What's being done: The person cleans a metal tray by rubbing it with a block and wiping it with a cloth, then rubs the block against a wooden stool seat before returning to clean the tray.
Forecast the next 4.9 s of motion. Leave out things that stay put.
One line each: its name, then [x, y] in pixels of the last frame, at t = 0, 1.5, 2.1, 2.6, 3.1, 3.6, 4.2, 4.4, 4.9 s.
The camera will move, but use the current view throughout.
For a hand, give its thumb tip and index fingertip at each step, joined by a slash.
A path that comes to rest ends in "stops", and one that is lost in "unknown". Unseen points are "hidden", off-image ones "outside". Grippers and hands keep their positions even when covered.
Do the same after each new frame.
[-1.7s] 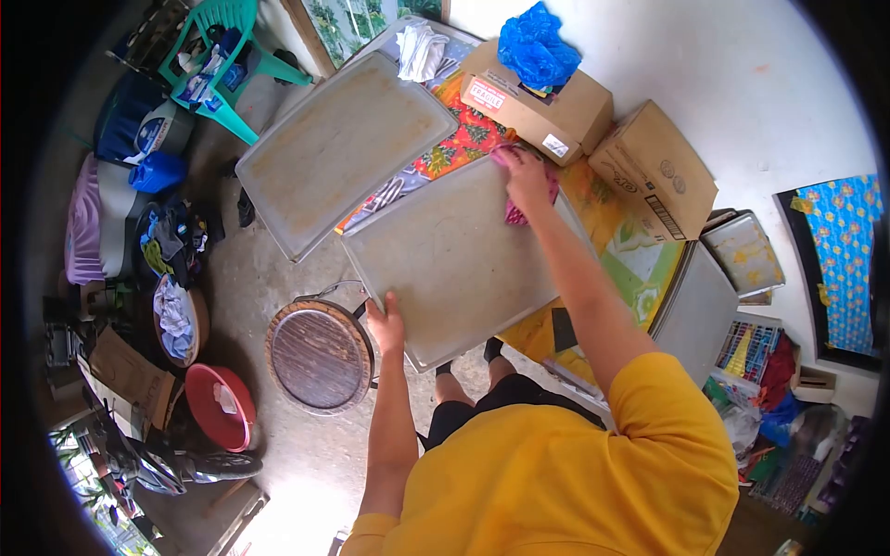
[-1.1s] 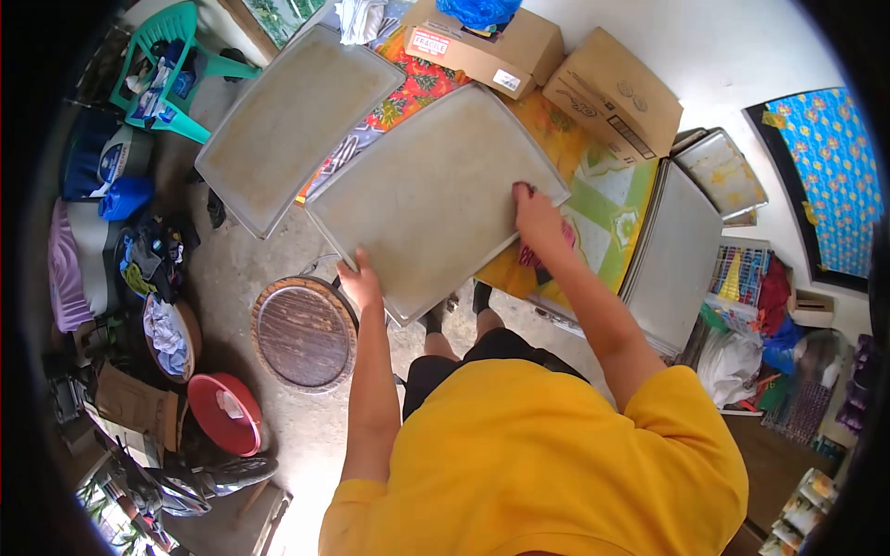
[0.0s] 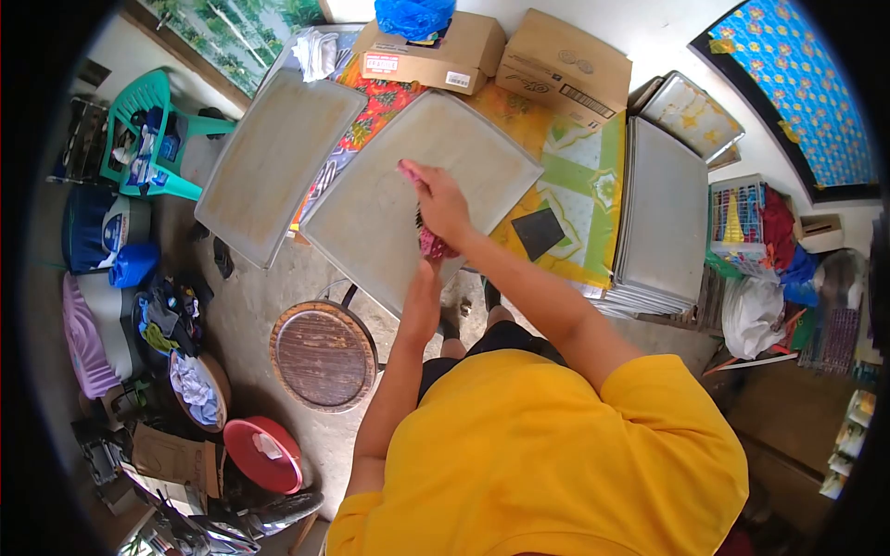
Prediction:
pink polka-dot cloth: [428, 225] [435, 131] [371, 214] [354, 249] [447, 132] [513, 197] [424, 344] [402, 311] [387, 257]
left hand: [423, 263]/[444, 245] [386, 297]/[359, 287] [386, 300]/[371, 286] [384, 298]/[371, 286] [383, 289]/[374, 292] [379, 285]/[357, 285] [362, 279]/[366, 283] [324, 283]/[333, 276] [414, 292]/[395, 267]
right hand: [421, 181]/[412, 161] [405, 130]/[402, 111] [339, 214]/[324, 205] [324, 251]/[306, 248] [419, 118]/[406, 103] [489, 155]/[492, 141] [390, 325]/[385, 301] [368, 286]/[366, 264] [378, 211]/[374, 203]

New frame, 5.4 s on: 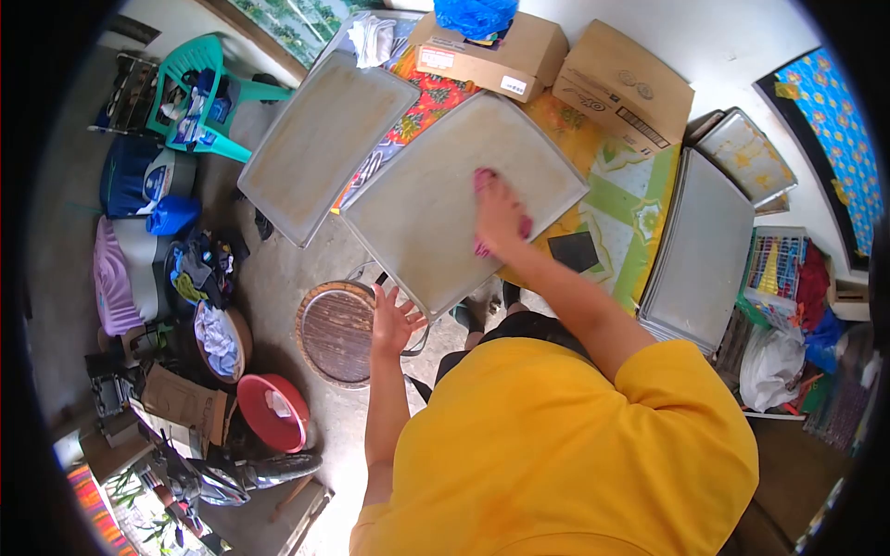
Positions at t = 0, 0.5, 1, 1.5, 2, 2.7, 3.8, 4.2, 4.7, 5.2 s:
pink polka-dot cloth: [498, 215] [441, 200] [428, 250] [490, 298] [597, 141] stops
flat black scouring block: [573, 252] [573, 252] [573, 252] [573, 252] [573, 252] [570, 256] [526, 186] [550, 164] [535, 162] [534, 150]
left hand: [374, 284]/[399, 287] [380, 294]/[402, 288] [400, 304]/[403, 286] [390, 284]/[388, 283] [408, 277]/[378, 262] [413, 291]/[384, 277] [418, 294]/[396, 278] [418, 298]/[389, 278] stops
right hand: [485, 208]/[490, 179] [419, 196]/[410, 169] [408, 257]/[389, 244] [461, 287]/[444, 290] [584, 144]/[581, 125] [575, 248]/[590, 220] [519, 193]/[557, 170] [549, 165]/[573, 140] [519, 179]/[544, 150] [528, 156]/[557, 137]

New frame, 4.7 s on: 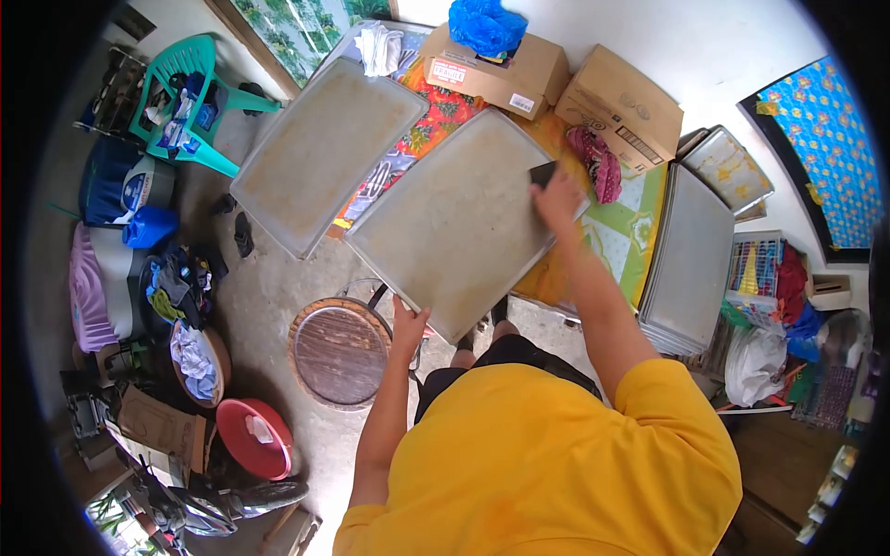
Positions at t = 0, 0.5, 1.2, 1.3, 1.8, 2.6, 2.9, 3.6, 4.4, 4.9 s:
flat black scouring block: [544, 177] [542, 166] [384, 249] [424, 187] [508, 163] [411, 208] [433, 166] [530, 202] [442, 277] [543, 230]
left hand: [429, 310]/[398, 292] [429, 311]/[393, 293] [428, 313]/[416, 298] [428, 311]/[416, 298] [422, 317]/[383, 296] [421, 315]/[382, 295] [429, 325]/[416, 305] [396, 294]/[408, 288] [374, 293]/[397, 292] [463, 325]/[462, 284]
right hand: [528, 193]/[553, 166] [536, 171]/[564, 154] [396, 251]/[398, 215] [423, 201]/[436, 168] [502, 179]/[525, 150] [419, 218]/[425, 187] [424, 188]/[447, 157] [521, 218]/[545, 194] [439, 300]/[459, 258] [531, 225]/[564, 210]

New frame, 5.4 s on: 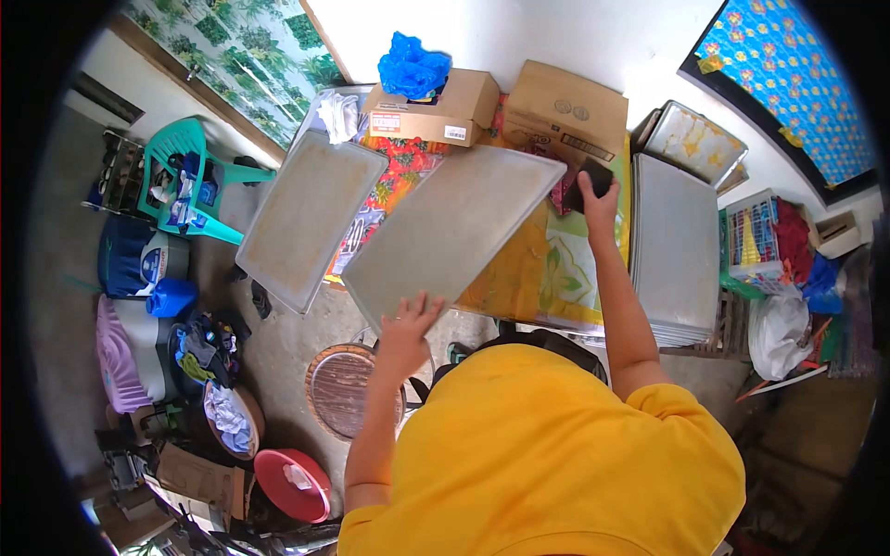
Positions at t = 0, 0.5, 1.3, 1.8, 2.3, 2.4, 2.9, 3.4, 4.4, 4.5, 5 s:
large rectangular metal tray: [445, 229] [407, 196] [387, 187] [385, 177] [395, 162] [395, 161] [391, 161] [386, 171] [394, 166] stops
pink polka-dot cloth: [560, 188] [560, 188] [560, 188] [560, 188] [560, 188] [560, 188] [560, 188] [560, 188] [532, 165] [525, 156] [352, 176]
flat black scouring block: [588, 185] [521, 134] [339, 245] [386, 229] [405, 226] [438, 200] [465, 179] [475, 109] [504, 249] stops
left hand: [413, 336]/[435, 297] [332, 225]/[333, 221] [323, 191]/[319, 184] [322, 179]/[315, 177] [322, 170]/[312, 170] [320, 171]/[309, 170] [320, 169]/[310, 168] [319, 173]/[311, 173] [324, 169]/[314, 176] stops
right hand: [583, 172]/[605, 171] [506, 129]/[535, 120] [343, 255]/[353, 217] [380, 239]/[404, 210] [396, 241]/[415, 217] [424, 211]/[446, 196] [451, 174]/[476, 174] [462, 101]/[498, 100] [534, 174]/[541, 152] [523, 155]/[531, 135] [354, 195]/[332, 186]

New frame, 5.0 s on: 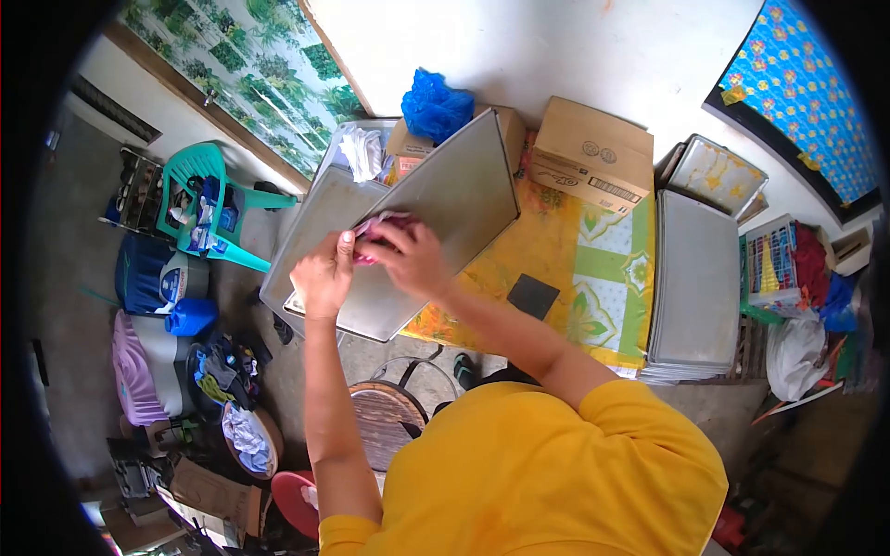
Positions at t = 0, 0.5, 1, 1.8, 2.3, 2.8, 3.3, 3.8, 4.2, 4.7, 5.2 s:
large rectangular metal tray: [428, 222] [412, 232] [410, 234] [417, 235] [420, 239] [415, 236] [409, 243] stops
pink polka-dot cloth: [382, 234] [499, 229] [386, 366] [523, 235] [503, 174] [355, 283] [350, 336] [365, 351] [397, 343] [374, 350] [349, 343]
left hand: [352, 232]/[345, 241] [347, 229]/[340, 239] [348, 228]/[341, 241] [355, 239]/[346, 250] [353, 240]/[346, 249] [345, 241]/[345, 251] [348, 247]/[347, 237] [353, 255]/[353, 245] [351, 252]/[351, 242] stops
right hand: [386, 254]/[363, 246] [500, 216]/[517, 206] [377, 356]/[384, 348] [513, 214]/[513, 209] [494, 139]/[499, 117] [356, 297]/[345, 268] [360, 346]/[335, 337] [385, 366]/[360, 354] [406, 352]/[385, 346] [389, 355]/[369, 349] [370, 354]/[350, 342]

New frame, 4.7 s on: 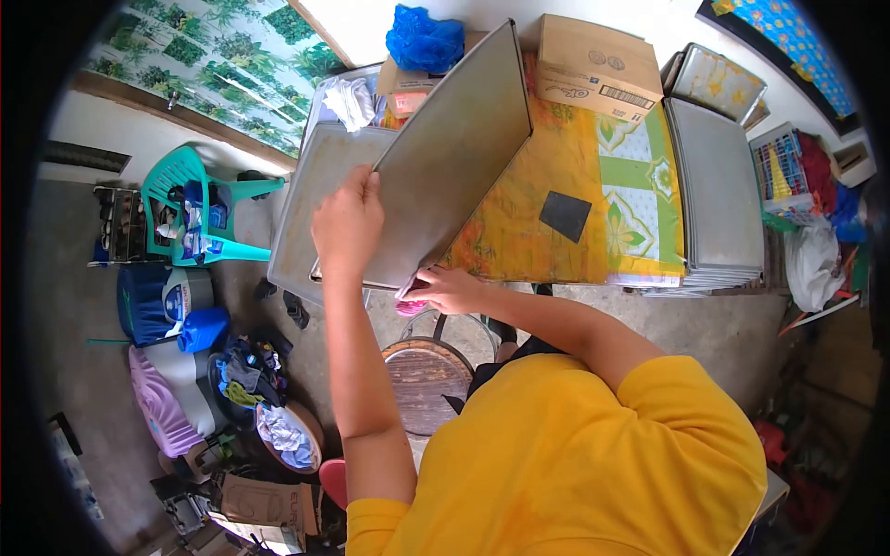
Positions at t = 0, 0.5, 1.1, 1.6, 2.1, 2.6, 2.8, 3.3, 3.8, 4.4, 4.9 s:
large rectangular metal tray: [439, 164] [437, 162] [439, 158] [448, 160] [474, 159] [532, 158] [528, 164] [554, 162] [743, 169] [749, 183] [743, 203]
pink polka-dot cloth: [413, 296] [387, 292] [400, 294] [473, 233] [682, 222] stops
flat black scouring block: [565, 215] [565, 215] [565, 215] [565, 215] [555, 213] [574, 215] [580, 222] [603, 254] [716, 253] [766, 243] [715, 181]
left hand: [372, 175]/[366, 167] [367, 174]/[363, 168] [367, 172]/[363, 164] [378, 173]/[368, 172] [399, 170]/[380, 191] [450, 165]/[426, 179] [448, 173]/[423, 179] [453, 178]/[428, 179] [715, 109]/[690, 108] [740, 120]/[724, 114] [711, 140]/[705, 133]
right hand: [427, 301]/[404, 299] [407, 303]/[383, 293] [417, 299]/[397, 290] [482, 244]/[475, 223] [548, 226]/[554, 194] [563, 230]/[583, 196] [571, 237]/[586, 200] [588, 259]/[613, 236] [718, 242]/[717, 244] [768, 234]/[770, 240] [705, 195]/[714, 171]

